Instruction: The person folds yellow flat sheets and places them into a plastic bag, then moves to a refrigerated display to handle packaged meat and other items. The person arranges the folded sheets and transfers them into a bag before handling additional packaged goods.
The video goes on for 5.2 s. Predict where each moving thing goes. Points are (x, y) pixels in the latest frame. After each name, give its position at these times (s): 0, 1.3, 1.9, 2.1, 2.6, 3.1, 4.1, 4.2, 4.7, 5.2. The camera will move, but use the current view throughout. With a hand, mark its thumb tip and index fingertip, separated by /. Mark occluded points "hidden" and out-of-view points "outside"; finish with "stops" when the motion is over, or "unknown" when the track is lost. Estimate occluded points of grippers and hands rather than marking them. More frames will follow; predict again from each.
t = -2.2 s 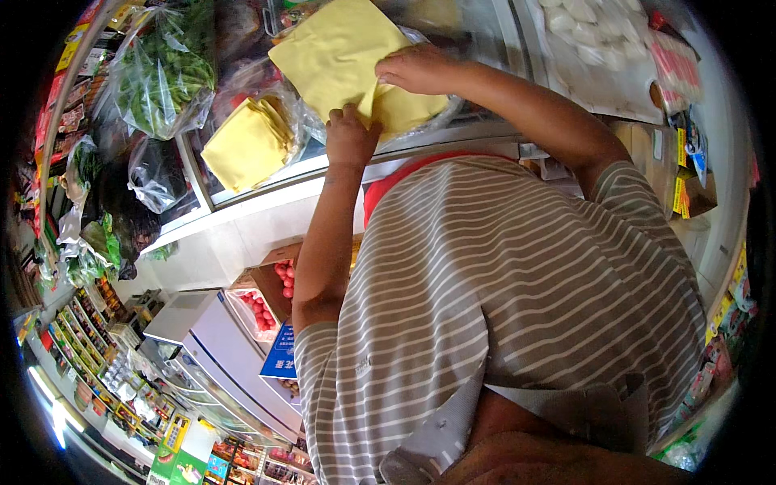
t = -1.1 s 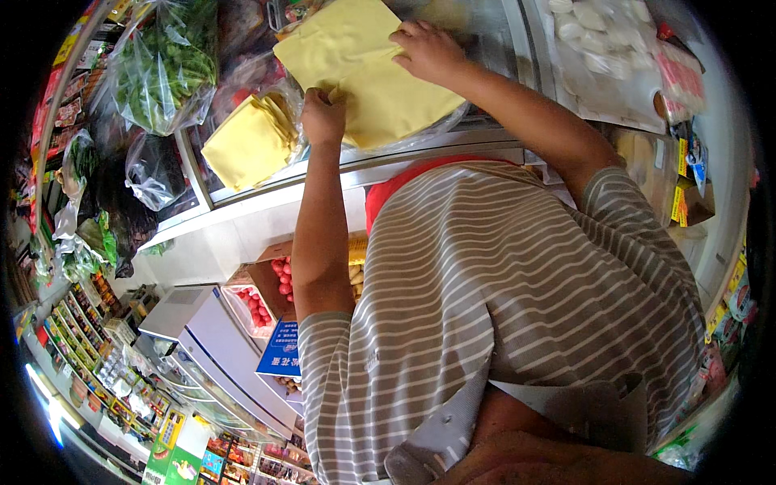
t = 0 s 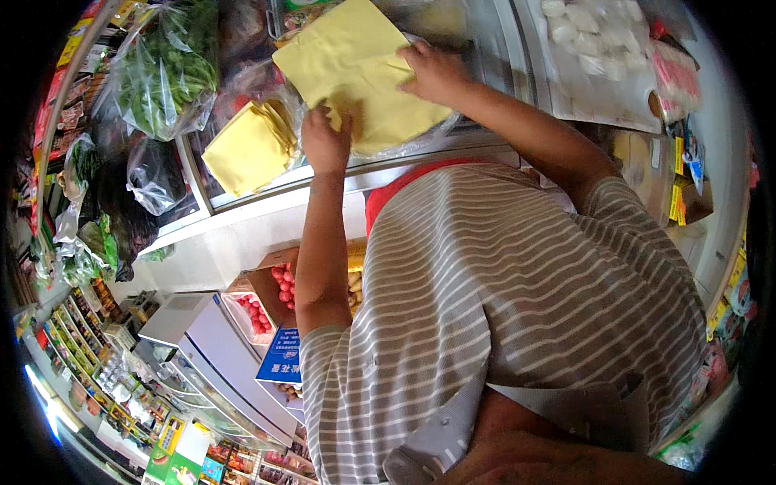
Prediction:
yellow tofu sheet: (386, 103) (245, 145) stops
yellow tofu sheet: (327, 39) (359, 76) (359, 74) (359, 74) (367, 75) (385, 109) (380, 117) (379, 122) (403, 74) (400, 86)
left hand: (350, 116)/(329, 106) (374, 146)/(372, 134) (367, 145)/(366, 134) (364, 138)/(361, 132) (319, 97)/(326, 104) (339, 109)/(344, 117) (326, 102)/(322, 96) (341, 110)/(324, 98) (417, 100)/(408, 92) (408, 116)/(390, 113)
right hand: (404, 90)/(400, 63) (440, 113)/(439, 106) (441, 111)/(436, 105) (442, 114)/(439, 109) (411, 62)/(417, 62) (408, 74)/(414, 72) (352, 93)/(334, 82) (349, 101)/(332, 96) (405, 41)/(395, 40) (396, 65)/(389, 37)

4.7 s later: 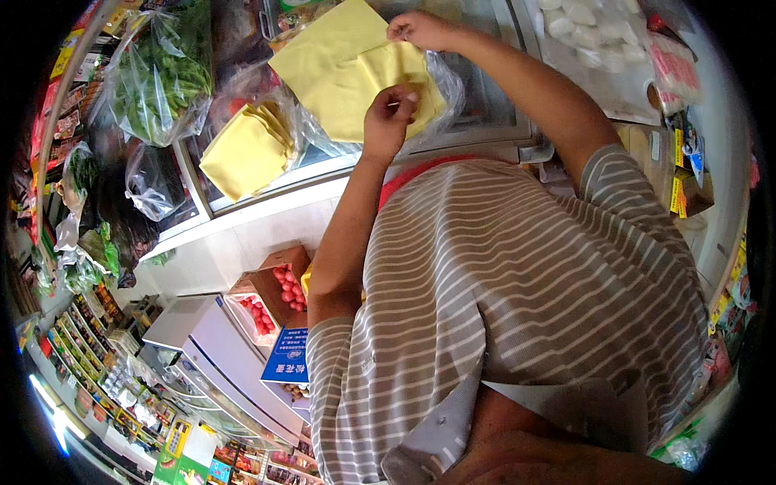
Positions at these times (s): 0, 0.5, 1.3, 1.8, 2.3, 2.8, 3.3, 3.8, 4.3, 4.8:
yellow tofu sheet: (398, 73) (396, 84) (271, 157) (244, 154) stops
yellow tofu sheet: (325, 61) (325, 61) (325, 61) (325, 61) (360, 74) (358, 76) (392, 120) (382, 103) (389, 115) (362, 94)
left hand: (413, 98)/(403, 91) (404, 114)/(386, 112) (232, 183)/(223, 176) (319, 151)/(311, 138) (367, 140)/(368, 133) (335, 114)/(322, 102) (355, 158)/(352, 156) (331, 114)/(321, 114) (352, 111)/(341, 103) (345, 148)/(341, 136)
right hand: (398, 39)/(388, 38) (390, 64)/(382, 36) (283, 129)/(279, 119) (402, 84)/(394, 73) (432, 107)/(434, 101) (368, 60)/(371, 54) (443, 102)/(446, 102) (401, 58)/(410, 59) (361, 103)/(339, 98) (412, 92)/(413, 94)

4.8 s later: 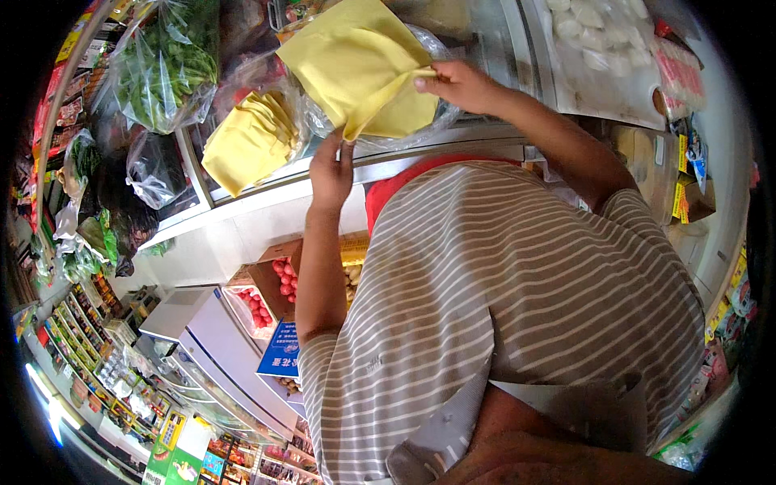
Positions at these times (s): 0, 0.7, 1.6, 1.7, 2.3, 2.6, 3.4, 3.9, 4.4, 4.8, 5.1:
yellow tofu sheet: (370, 82) (374, 98) (243, 147) stops
yellow tofu sheet: (335, 41) (335, 41) (362, 65) (360, 64) (321, 18) (385, 95) (387, 106) (392, 115) (371, 85) (378, 104) (376, 110)
left hand: (350, 140)/(346, 128) (377, 132)/(364, 111) (369, 131)/(374, 120) (365, 126)/(367, 117) (298, 61)/(276, 45) (329, 172)/(327, 156) (347, 119)/(320, 113) (378, 127)/(364, 122) (309, 83)/(313, 78) (336, 118)/(342, 104) (341, 120)/(331, 102)
right hand: (419, 85)/(419, 88) (407, 93)/(404, 84) (451, 98)/(437, 89) (438, 105)/(427, 92) outside (471, 100)/(464, 99) (424, 65)/(432, 62) (385, 94)/(367, 94) (396, 41)/(396, 48) (406, 86)/(396, 80) (411, 89)/(397, 79)

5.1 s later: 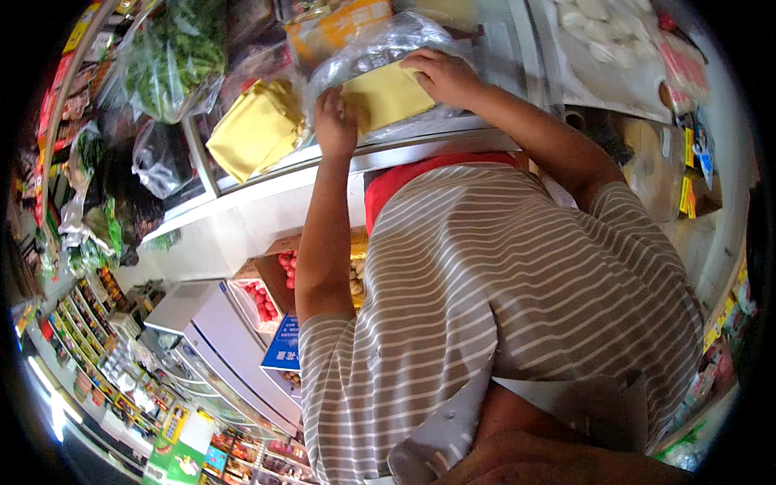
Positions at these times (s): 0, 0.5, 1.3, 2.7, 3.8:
yellow tofu sheet: (386, 96) (392, 94) (302, 91) stops
stack of folded yellow sheets: (257, 130) (257, 130) (249, 143) (240, 140) (283, 117)
small bunch of folded yellow sheets: hidden hidden hidden (280, 154) (361, 124)
left hand: (350, 106)/(341, 89) (369, 100)/(357, 91) (269, 157)/(235, 151) (238, 164)/(235, 155) (273, 132)/(250, 112)
right hand: (422, 77)/(407, 67) (431, 73)/(431, 63) (267, 129)/(245, 113) (277, 141)/(267, 139) (356, 106)/(325, 98)

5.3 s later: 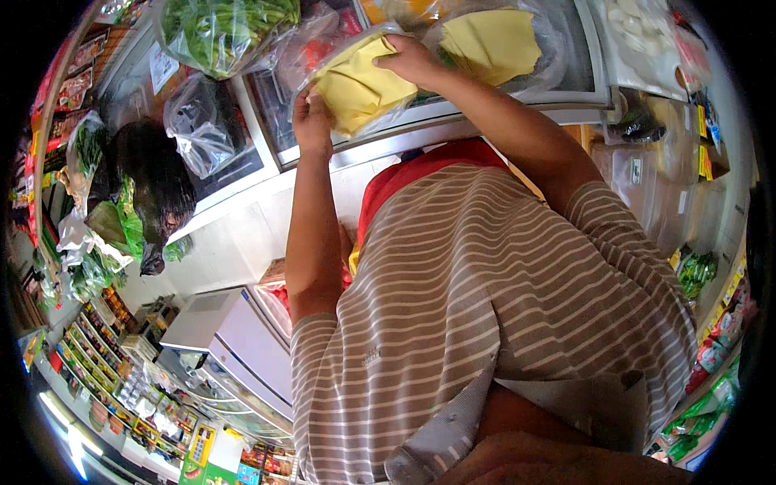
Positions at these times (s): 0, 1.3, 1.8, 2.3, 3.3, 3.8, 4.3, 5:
stack of folded yellow sheets: (361, 85) (356, 87) (361, 91) (358, 97) (356, 70) (354, 87) (360, 87) (362, 110)
clear plastic bag: (339, 53) (339, 53) (318, 68) (313, 79) (395, 111) (395, 111) (395, 111) (310, 90)
left hand: (320, 93)/(318, 85) (399, 135)/(394, 115) (311, 100)/(302, 102) (303, 98)/(294, 98) (311, 56)/(310, 55) (318, 104)/(304, 91) (323, 95)/(313, 98) (279, 105)/(283, 105)
right hand: (371, 66)/(370, 52) (384, 67)/(380, 59) (373, 74)/(353, 48) (364, 74)/(336, 56) (369, 33)/(375, 15) (387, 59)/(377, 41) (378, 62)/(378, 49) (374, 88)/(342, 78)

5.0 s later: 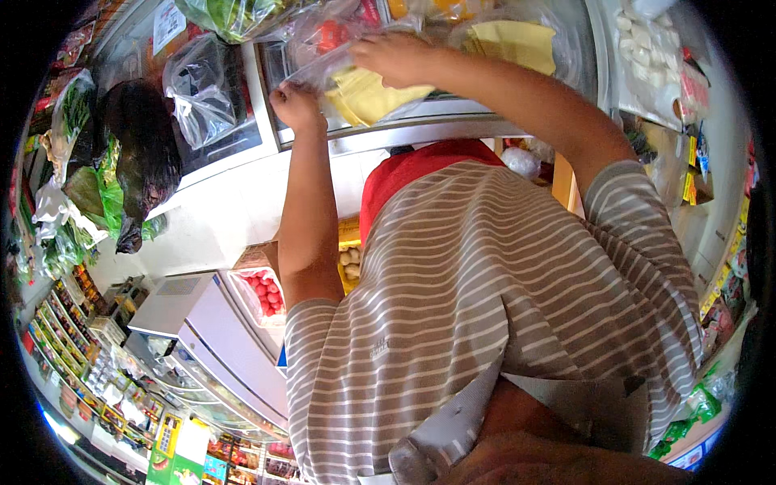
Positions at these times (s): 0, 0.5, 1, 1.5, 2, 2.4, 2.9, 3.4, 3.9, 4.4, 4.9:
stack of folded yellow sheets: (373, 97) (383, 93) (434, 114) (618, 106) (514, 61) (508, 51) (513, 41) (506, 41) (504, 42) (497, 44) (496, 49)
clear plastic bag: (330, 67) (323, 61) (365, 83) (376, 69) (524, 56) stops
left hand: (286, 81)/(289, 82) (312, 74)/(311, 76) (317, 76)/(301, 74) (299, 74)/(254, 71) (520, 83)/(497, 46) (505, 87)/(493, 54) (500, 46)/(465, 10) (510, 85)/(512, 64) (506, 88)/(514, 74) outside (463, 48)/(448, 29)
right hand: (389, 77)/(358, 62) (387, 77)/(352, 58) (454, 125)/(446, 95) (630, 101)/(624, 92) (539, 59)/(538, 40) (535, 68)/(533, 38) (539, 50)/(530, 32) (529, 51)/(538, 32) (539, 57)/(531, 41) (522, 34)/(517, 10) (509, 28)/(506, 8)

